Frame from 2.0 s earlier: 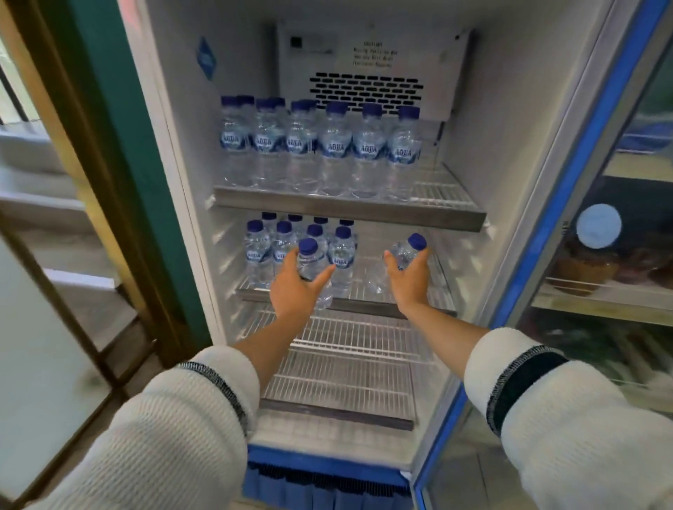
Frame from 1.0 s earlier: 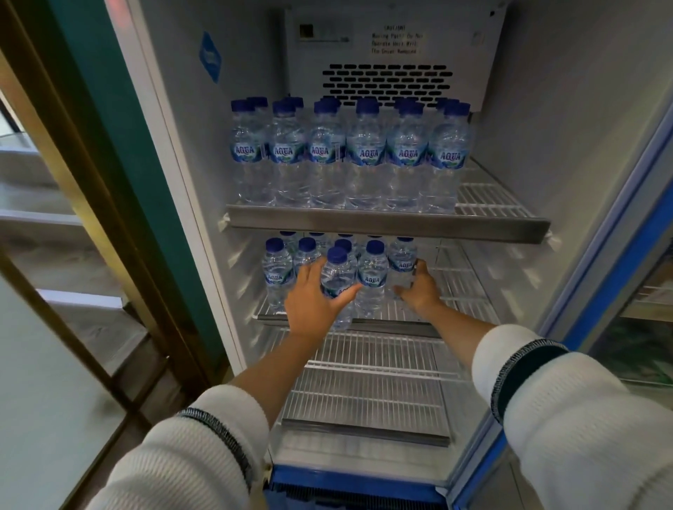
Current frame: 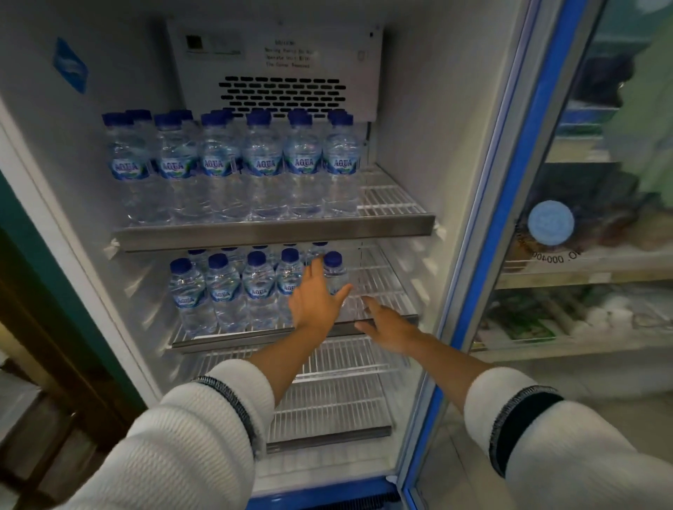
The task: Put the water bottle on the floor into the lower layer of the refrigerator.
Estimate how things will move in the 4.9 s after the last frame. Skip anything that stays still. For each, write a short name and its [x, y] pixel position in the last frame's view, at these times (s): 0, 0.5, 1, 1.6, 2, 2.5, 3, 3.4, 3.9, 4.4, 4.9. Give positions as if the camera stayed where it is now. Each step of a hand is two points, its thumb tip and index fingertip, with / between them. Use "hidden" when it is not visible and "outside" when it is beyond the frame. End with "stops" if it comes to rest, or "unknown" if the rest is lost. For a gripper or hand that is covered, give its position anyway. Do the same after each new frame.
left hand: [350, 283]/[320, 260] [322, 322]/[310, 294] [292, 374]/[278, 321] [280, 384]/[256, 330] outside/[138, 497] outside outside outside outside outside outside
right hand: [355, 324]/[362, 296] [341, 315]/[356, 291] [318, 313]/[332, 294] [309, 333]/[336, 294] [235, 451]/[229, 400] outside outside outside outside outside outside

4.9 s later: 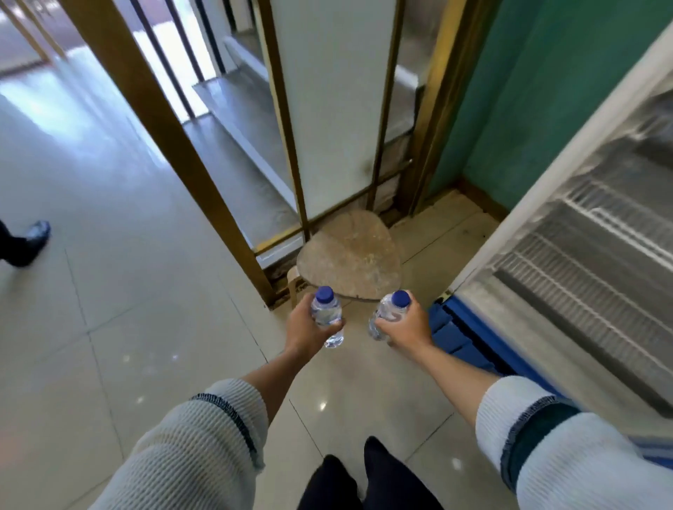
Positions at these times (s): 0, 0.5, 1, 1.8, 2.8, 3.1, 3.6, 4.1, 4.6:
small water bottle with blue cap: [328, 315] [478, 216] outside outside outside outside outside outside outside
small water bottle with blue cap: [388, 314] [659, 259] outside outside outside outside outside outside outside
left hand: [344, 326]/[327, 301] [509, 234]/[484, 200] outside outside outside outside outside outside outside
right hand: [375, 322]/[388, 302] [607, 258]/[672, 239] outside outside outside outside outside outside outside

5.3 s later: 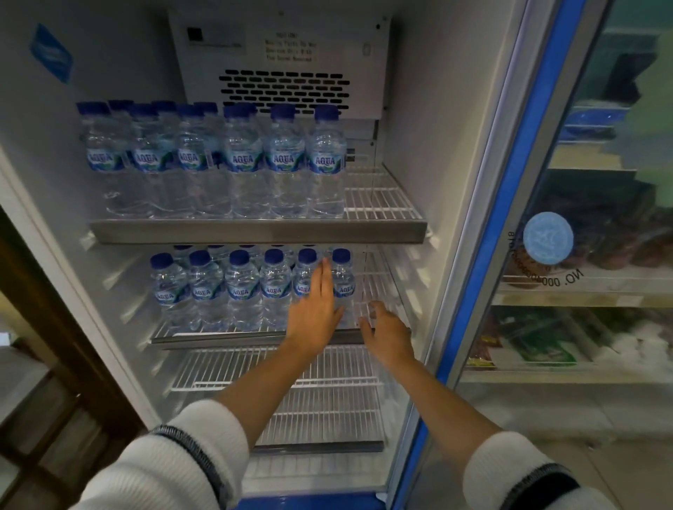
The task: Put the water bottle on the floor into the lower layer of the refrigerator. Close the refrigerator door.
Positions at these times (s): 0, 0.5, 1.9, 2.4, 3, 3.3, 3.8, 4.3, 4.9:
blue-framed glass refrigerator door: [568, 273] [568, 273] [568, 273] [568, 273] outside outside outside [349, 434] [320, 311]
left hand: [343, 305]/[325, 258] [262, 395]/[278, 328] outside/[295, 436] unknown
right hand: [361, 317]/[368, 306] [329, 315]/[348, 297] [372, 498]/[398, 445] unknown

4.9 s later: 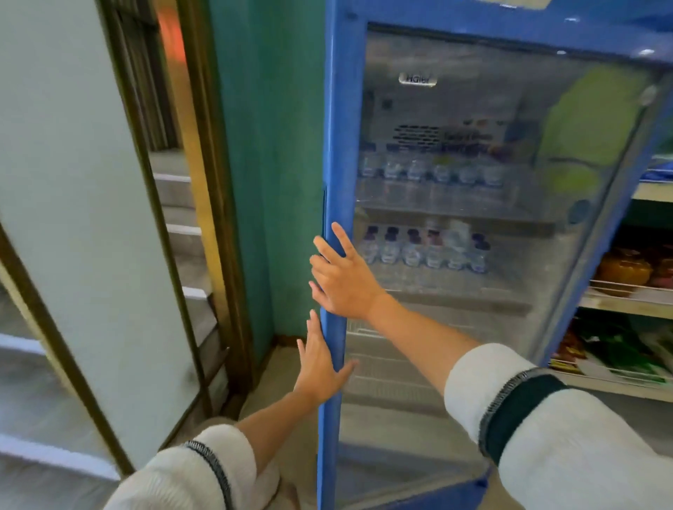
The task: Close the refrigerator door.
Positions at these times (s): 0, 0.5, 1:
blue-framed glass refrigerator door: [468, 279] [462, 271] [461, 267]
left hand: [358, 355]/[312, 311] [348, 305]/[311, 273] [353, 310]/[323, 271]
right hand: [317, 281]/[329, 274] [319, 242]/[327, 242] [317, 273]/[315, 234]

